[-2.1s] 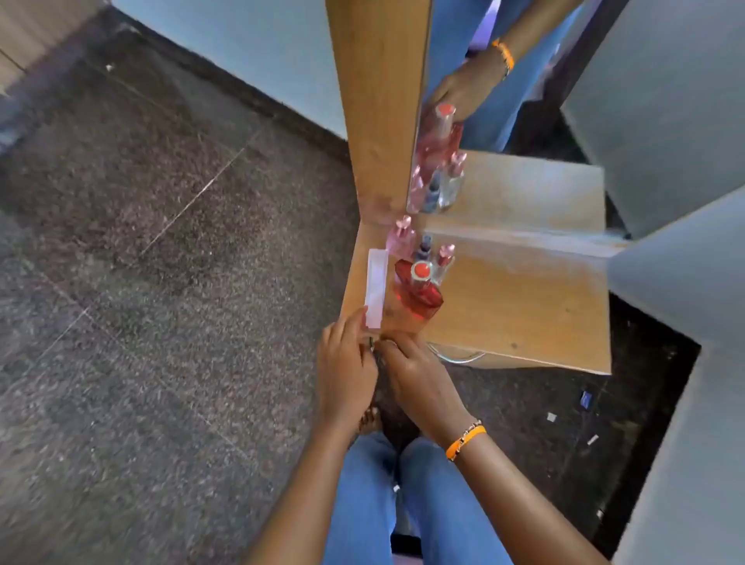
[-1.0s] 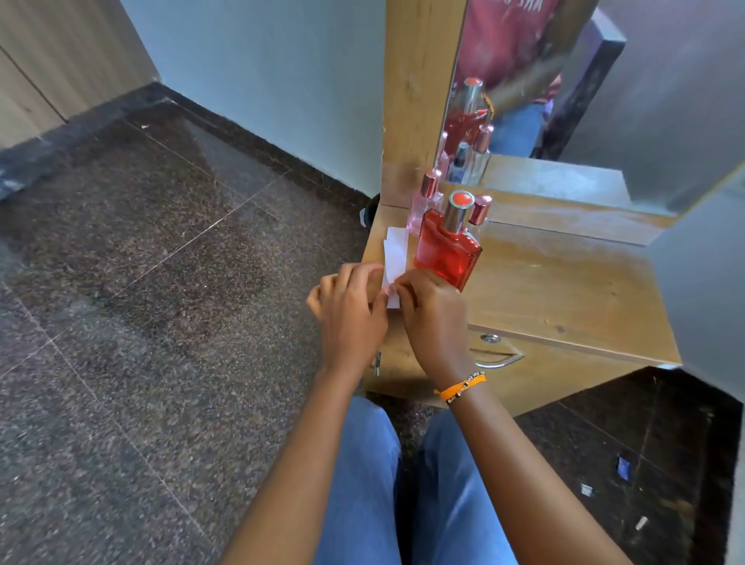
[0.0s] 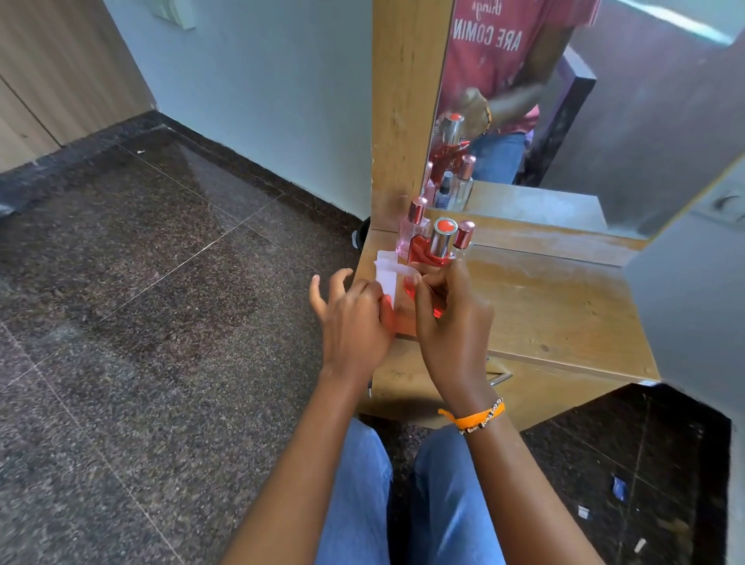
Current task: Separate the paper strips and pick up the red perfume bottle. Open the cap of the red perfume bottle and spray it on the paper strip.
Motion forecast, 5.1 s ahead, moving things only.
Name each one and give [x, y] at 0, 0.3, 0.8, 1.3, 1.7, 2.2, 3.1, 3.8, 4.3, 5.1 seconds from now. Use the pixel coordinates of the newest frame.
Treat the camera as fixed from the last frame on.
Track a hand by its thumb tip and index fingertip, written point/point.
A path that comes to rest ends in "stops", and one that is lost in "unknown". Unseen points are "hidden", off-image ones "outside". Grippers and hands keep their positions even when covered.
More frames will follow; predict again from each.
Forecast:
red perfume bottle: [428, 259] [428, 259] [428, 259] [428, 259] [436, 273] [473, 307] [515, 343] [494, 335] [534, 340] [568, 373]
silver cap with red top: [442, 237] [442, 237] [442, 237] [442, 237] [445, 234] [513, 279] [571, 300] [557, 309] stops
white paper strip: [398, 270] [427, 287] [479, 327] [487, 312] [491, 313] hidden hidden hidden hidden [485, 321]
left hand: [381, 297]/[382, 299] [409, 266]/[427, 289] [475, 319]/[488, 320] [458, 308]/[426, 280] [472, 296]/[420, 241] [514, 336]/[464, 270] [544, 385]/[519, 295] [524, 367]/[487, 290] [556, 334]/[520, 290] [491, 306]/[486, 292]
right hand: [422, 279]/[428, 290] [436, 309]/[442, 315] [486, 322]/[507, 314] [493, 303]/[508, 295] [494, 296]/[501, 289] [506, 219]/[517, 222] [569, 215]/[593, 248] [537, 308]/[566, 276] [554, 318]/[517, 281] [569, 351]/[596, 299]

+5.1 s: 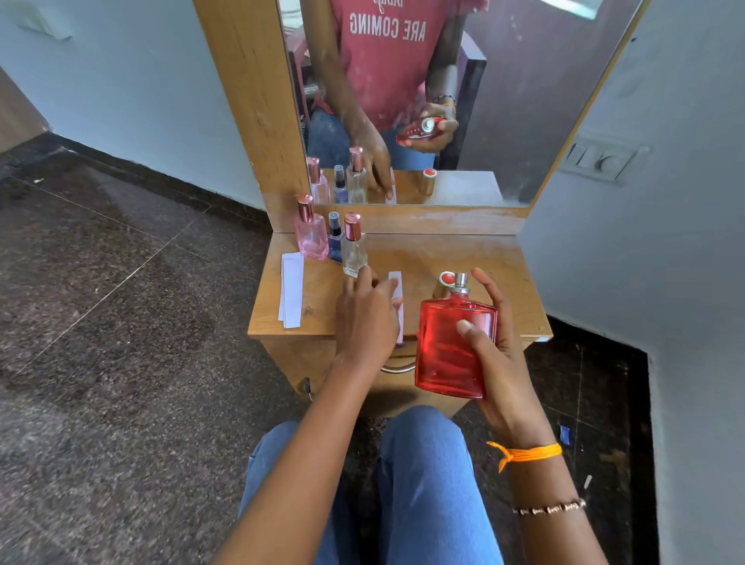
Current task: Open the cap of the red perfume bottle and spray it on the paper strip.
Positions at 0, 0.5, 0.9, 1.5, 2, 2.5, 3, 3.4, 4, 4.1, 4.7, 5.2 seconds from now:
red perfume bottle: [454, 346] [458, 351] [461, 351] [445, 349] [419, 329] [417, 330] [417, 329] [439, 327] [436, 331] [437, 331] [428, 330] [403, 333]
silver cap with red top: [445, 284] [445, 284] [445, 284] [445, 284] [445, 284] [445, 284] [445, 284] [445, 284] [445, 284] [445, 284] [445, 284] [463, 248]
white paper strip: [397, 306] [395, 317] [390, 324] [391, 323] [373, 341] [371, 347] [374, 349] [385, 322] [389, 308] [394, 301] [383, 304] [383, 304]
left hand: [395, 292]/[391, 279] [394, 297]/[395, 265] [390, 300]/[392, 281] [391, 297]/[392, 293] [374, 305]/[380, 286] [376, 313]/[381, 292] [380, 316]/[384, 297] [390, 290]/[384, 278] [391, 309]/[387, 285] [396, 302]/[392, 279] [426, 335]/[428, 312] [406, 337]/[400, 307]
right hand: [456, 324]/[474, 271] [446, 331]/[472, 275] [453, 327]/[478, 277] [424, 334]/[447, 278] [405, 339]/[390, 280] [403, 342]/[393, 286] [406, 338]/[395, 283] [422, 331]/[426, 280] [415, 332]/[425, 281] [417, 333]/[428, 281] [445, 296]/[466, 271] [461, 258]/[458, 234]

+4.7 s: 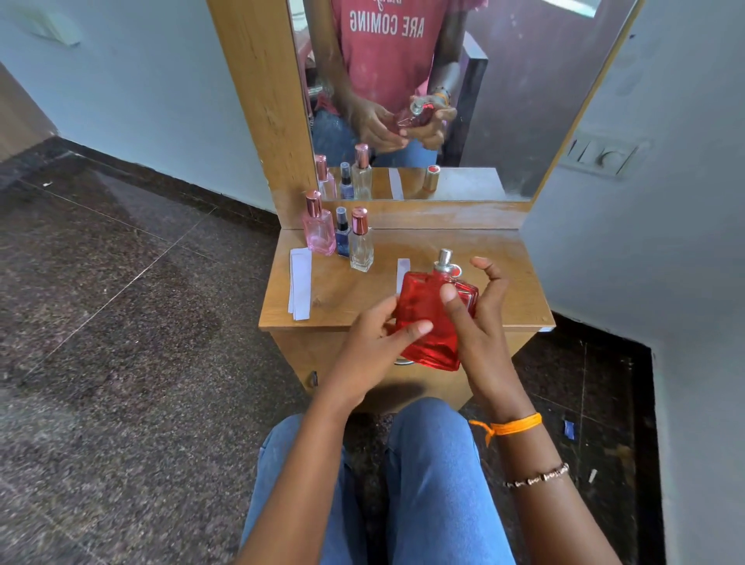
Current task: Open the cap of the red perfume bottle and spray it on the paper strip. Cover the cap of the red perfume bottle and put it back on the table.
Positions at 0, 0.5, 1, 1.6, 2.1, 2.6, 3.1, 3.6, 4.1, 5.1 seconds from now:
red perfume bottle: [434, 319] [409, 322] [406, 321] [411, 313] [445, 265] [412, 236] [412, 232] [410, 241] stops
silver cap with red top: [454, 273] [467, 240] [424, 260] [427, 254] [466, 214] [426, 190] [417, 195] stops
left hand: [432, 324]/[434, 302] [413, 325]/[406, 298] [409, 320]/[401, 298] [414, 315]/[407, 291] [385, 309]/[393, 298] [381, 311]/[394, 304] [366, 312]/[385, 302] [294, 300]/[284, 280] [299, 300]/[280, 273] [291, 279]/[289, 260]
right hand: [450, 285]/[470, 261] [465, 250]/[462, 226] [428, 265]/[416, 224] [422, 294]/[429, 248] [445, 263]/[455, 236] [402, 225]/[425, 225] [394, 232]/[428, 225] [310, 290]/[304, 271] [305, 289]/[293, 260] [301, 271]/[313, 253]

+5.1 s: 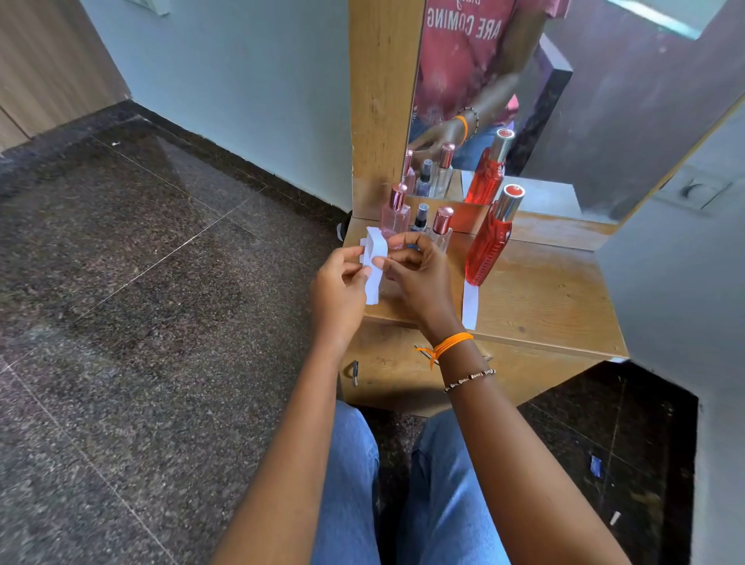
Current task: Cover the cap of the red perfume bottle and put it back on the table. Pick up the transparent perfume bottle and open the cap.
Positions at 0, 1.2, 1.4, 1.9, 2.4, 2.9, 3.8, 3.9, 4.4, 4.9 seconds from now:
transparent perfume bottle: [438, 242] [438, 242] [438, 242] [438, 242] [438, 242] [432, 250] [570, 305] [568, 306] [552, 314] [516, 325]
metallic pink perfume cap: [442, 220] [442, 220] [442, 220] [442, 220] [442, 220] [439, 224] [603, 281] [599, 282] [580, 287] [544, 285]
white paper strip: [376, 259] [395, 237] [402, 226] [408, 269] [399, 288] [407, 294] [525, 320] [522, 318] [530, 321] [544, 339]
left hand: [365, 268]/[365, 249] [361, 276]/[383, 256] [364, 280]/[380, 257] [370, 276]/[378, 254] [398, 265]/[404, 271] [404, 279]/[397, 264] [505, 304]/[520, 301] [507, 299]/[514, 299] [504, 290]/[522, 276] [532, 299]/[532, 278]
right hand: [376, 262]/[390, 246] [396, 246]/[393, 212] [401, 234]/[398, 195] [407, 272]/[406, 238] [406, 284]/[424, 269] [436, 250]/[443, 225] [564, 297]/[611, 277] [562, 299]/[608, 280] [547, 306]/[586, 284] [537, 308]/[552, 283]

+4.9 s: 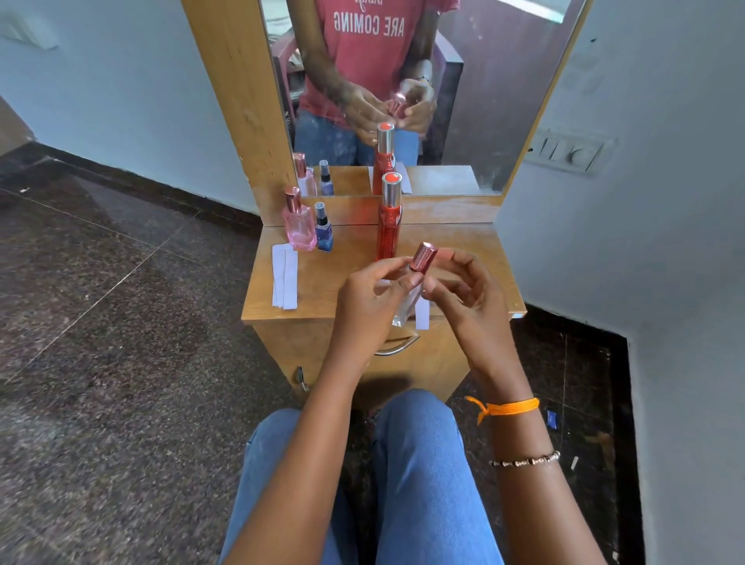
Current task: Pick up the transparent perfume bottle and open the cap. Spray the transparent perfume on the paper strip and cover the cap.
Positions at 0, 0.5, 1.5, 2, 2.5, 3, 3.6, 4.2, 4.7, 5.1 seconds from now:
transparent perfume bottle: [407, 298] [394, 318] [459, 295] [469, 292] [461, 313] [442, 309] [444, 314] [455, 317] stops
metallic pink perfume cap: [423, 257] [455, 258] hidden hidden hidden hidden hidden hidden [459, 285] [459, 285]
white paper strip: [423, 308] [423, 308] [427, 292] [430, 297] [420, 309] [419, 330] [421, 332] [415, 316] [417, 310] [418, 309]
left hand: [418, 272]/[417, 253] [403, 292]/[399, 273] [420, 270]/[424, 249] [422, 282]/[420, 266] [421, 291]/[415, 293] [419, 299]/[420, 287] [421, 304]/[420, 289] [415, 291]/[411, 275] [416, 288]/[409, 285] [416, 292]/[412, 284]
right hand: [421, 280]/[432, 255] [450, 260]/[450, 238] [443, 300]/[471, 264] [456, 295]/[483, 252] [448, 303]/[465, 257] [419, 310]/[422, 264] [424, 315]/[425, 267] [444, 326]/[443, 273] [442, 325]/[443, 270] [436, 325]/[444, 274]

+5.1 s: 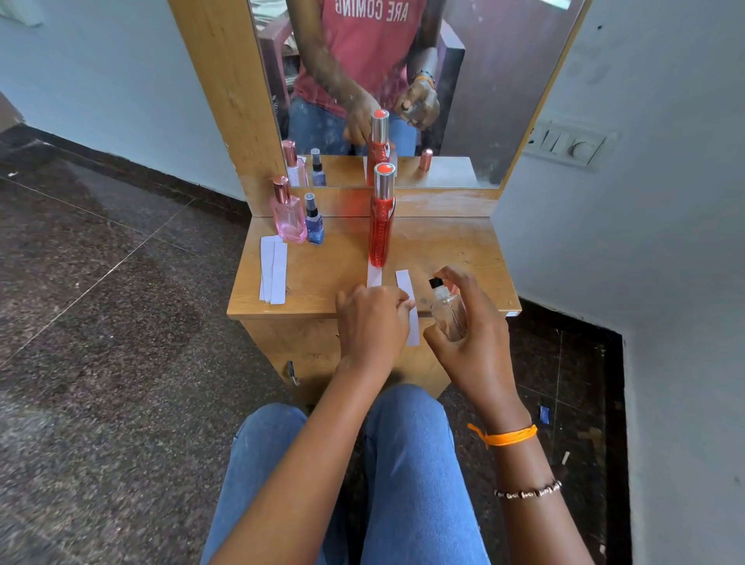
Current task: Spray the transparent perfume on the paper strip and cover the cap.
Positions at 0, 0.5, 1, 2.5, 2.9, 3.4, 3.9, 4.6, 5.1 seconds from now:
transparent perfume bottle: [448, 313] [449, 315] [444, 316] [408, 308] [417, 291] [410, 236] stops
metallic pink perfume cap: [451, 285] [451, 285] [451, 285] [418, 264] [427, 258] [421, 205] [412, 208] stops
white paper strip: [409, 308] [406, 278] [400, 277] stops
left hand: [408, 289]/[404, 279] [400, 276]/[402, 260] [436, 299]/[447, 312] [417, 292]/[415, 273] [418, 286]/[410, 256] [365, 287]/[378, 270] [355, 284]/[367, 271] [270, 283]/[265, 264] [275, 286]/[266, 268]
right hand: [427, 323]/[436, 270] [431, 326]/[436, 273] [416, 312]/[459, 276] [414, 284]/[424, 245] [409, 299]/[415, 281] [410, 247]/[410, 230] [422, 244]/[435, 221] [283, 276]/[279, 242] [282, 274]/[277, 257]

